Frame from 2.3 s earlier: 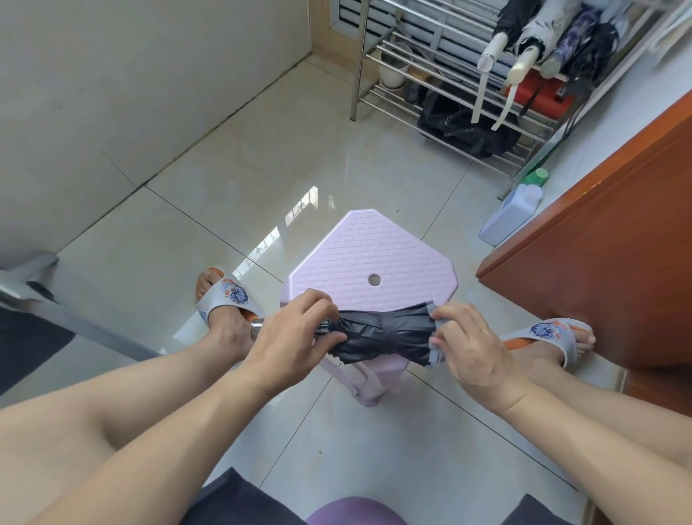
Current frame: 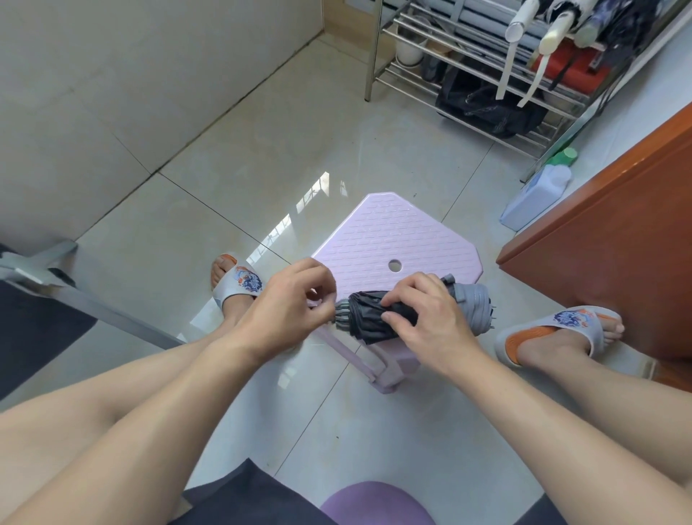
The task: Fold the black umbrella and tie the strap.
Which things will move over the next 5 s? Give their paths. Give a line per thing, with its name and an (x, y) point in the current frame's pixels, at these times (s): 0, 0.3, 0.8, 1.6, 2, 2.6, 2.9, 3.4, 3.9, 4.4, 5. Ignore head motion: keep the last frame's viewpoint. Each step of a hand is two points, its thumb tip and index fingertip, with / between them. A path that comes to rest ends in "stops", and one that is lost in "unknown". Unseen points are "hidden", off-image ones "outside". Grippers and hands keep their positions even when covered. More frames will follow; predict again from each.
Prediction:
black folding umbrella with grey trim: (389, 315) (384, 314) (382, 328) (414, 338) (414, 341) (389, 324) (380, 306) (385, 304) (379, 297) (379, 295) (381, 289)
left hand: (335, 300)/(340, 299) (363, 309)/(365, 308) (362, 321)/(352, 307) (353, 355)/(324, 324) (385, 365)/(402, 343) (349, 308)/(342, 278) (349, 301)/(349, 295) (356, 296)/(363, 281) (352, 291)/(351, 288) (354, 288)/(357, 290) (366, 281)/(365, 275)
right hand: (386, 311)/(386, 304) (386, 313)/(384, 314) (433, 346)/(430, 298) (489, 373)/(483, 313) (494, 395)/(488, 343) (465, 359)/(464, 326) (419, 334)/(420, 280) (445, 313)/(461, 303) (446, 286)/(446, 283) (454, 291)/(452, 291) (455, 282)/(453, 283)

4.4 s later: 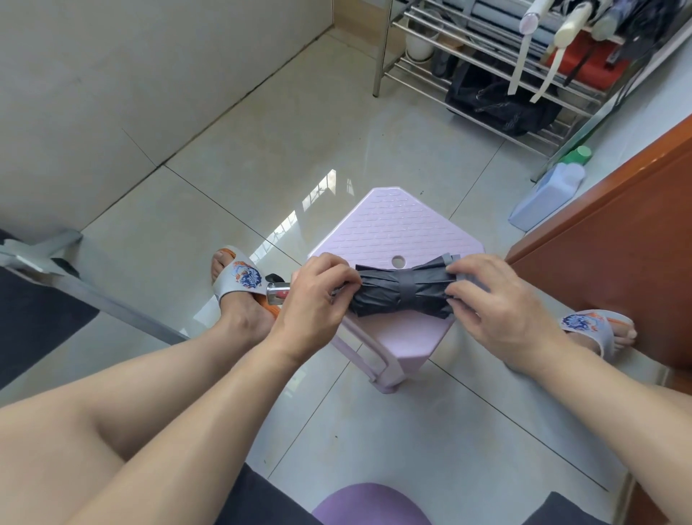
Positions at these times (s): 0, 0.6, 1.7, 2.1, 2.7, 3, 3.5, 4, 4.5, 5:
black folding umbrella with grey trim: (381, 290) (383, 284) (382, 284) (384, 288) (390, 325) (443, 335) (442, 268) (423, 104) outside outside
left hand: (355, 282)/(359, 284) (368, 276)/(367, 269) (355, 290)/(354, 290) (356, 291)/(363, 289) (397, 338)/(378, 292) (403, 353)/(406, 315) (394, 298)/(397, 271) (385, 108)/(394, 71) outside/(484, 9) (395, 26)/(398, 33)
right hand: (459, 289)/(456, 288) (460, 279)/(458, 280) (456, 286)/(457, 287) (461, 274)/(465, 280) (479, 324)/(457, 306) (486, 350)/(490, 293) (503, 290)/(514, 246) (535, 137)/(542, 82) (456, 66)/(461, 77) (487, 16)/(491, 14)

